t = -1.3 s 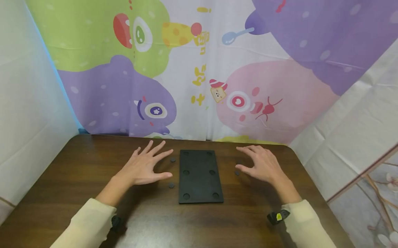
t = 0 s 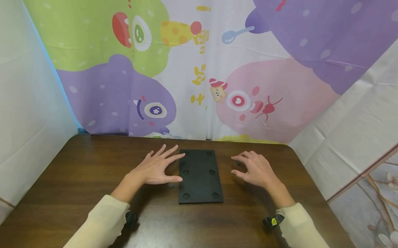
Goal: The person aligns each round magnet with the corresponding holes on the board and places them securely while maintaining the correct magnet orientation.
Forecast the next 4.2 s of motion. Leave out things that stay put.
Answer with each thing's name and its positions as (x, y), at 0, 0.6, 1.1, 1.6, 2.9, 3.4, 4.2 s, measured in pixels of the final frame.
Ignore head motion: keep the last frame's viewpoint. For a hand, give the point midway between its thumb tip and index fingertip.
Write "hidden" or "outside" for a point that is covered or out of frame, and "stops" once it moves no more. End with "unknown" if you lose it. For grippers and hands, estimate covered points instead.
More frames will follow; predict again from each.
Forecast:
left hand: (182, 164) (184, 167) (186, 169) (187, 170) stops
right hand: (229, 163) (229, 165) (230, 168) (230, 170) stops

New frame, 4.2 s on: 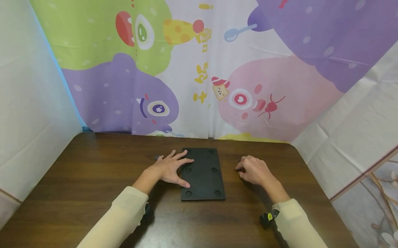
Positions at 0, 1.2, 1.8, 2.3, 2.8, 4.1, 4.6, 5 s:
small dark round magnet: (239, 171) (234, 163) (230, 162) (227, 160) (223, 157) (214, 154) (213, 152) (212, 151)
right hand: (234, 169) (230, 162) (227, 160) (223, 158) (219, 156) (211, 153) (209, 151) (208, 150)

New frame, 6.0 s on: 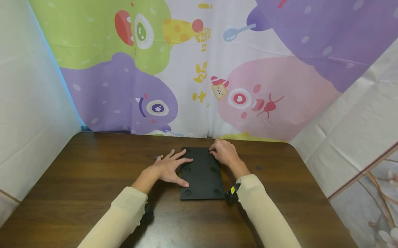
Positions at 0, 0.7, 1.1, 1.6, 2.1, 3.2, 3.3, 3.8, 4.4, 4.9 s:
right hand: (207, 150) (207, 150) (207, 150) (207, 148) (207, 147) (215, 149) (216, 149) (221, 150) (228, 151) (232, 151)

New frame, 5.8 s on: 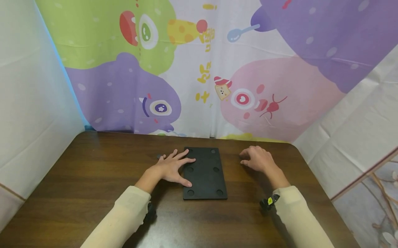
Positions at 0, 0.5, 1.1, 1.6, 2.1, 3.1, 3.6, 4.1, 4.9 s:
small dark round magnet: (242, 161) (242, 161) (242, 161) (242, 161) (242, 162) (240, 161) (239, 159) (237, 159) (232, 161)

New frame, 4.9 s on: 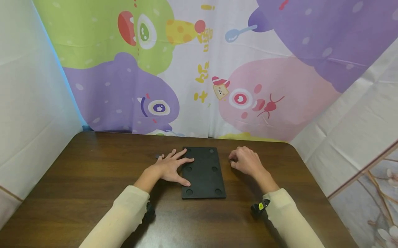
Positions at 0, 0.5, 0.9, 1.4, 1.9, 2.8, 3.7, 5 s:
small dark round magnet: (231, 161) (228, 162) (226, 162) (222, 163) (218, 163) (214, 166) stops
right hand: (227, 159) (225, 160) (223, 161) (219, 162) (215, 162) (211, 165) stops

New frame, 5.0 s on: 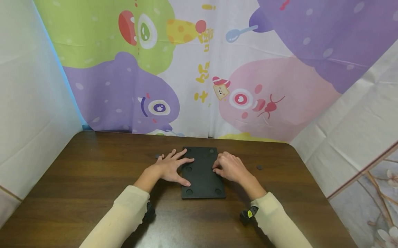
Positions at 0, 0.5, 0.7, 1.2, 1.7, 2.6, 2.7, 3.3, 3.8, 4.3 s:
right hand: (211, 168) (211, 166) (211, 166) (213, 165) (214, 167) (218, 166) (219, 166) (223, 167) (228, 167) (234, 166)

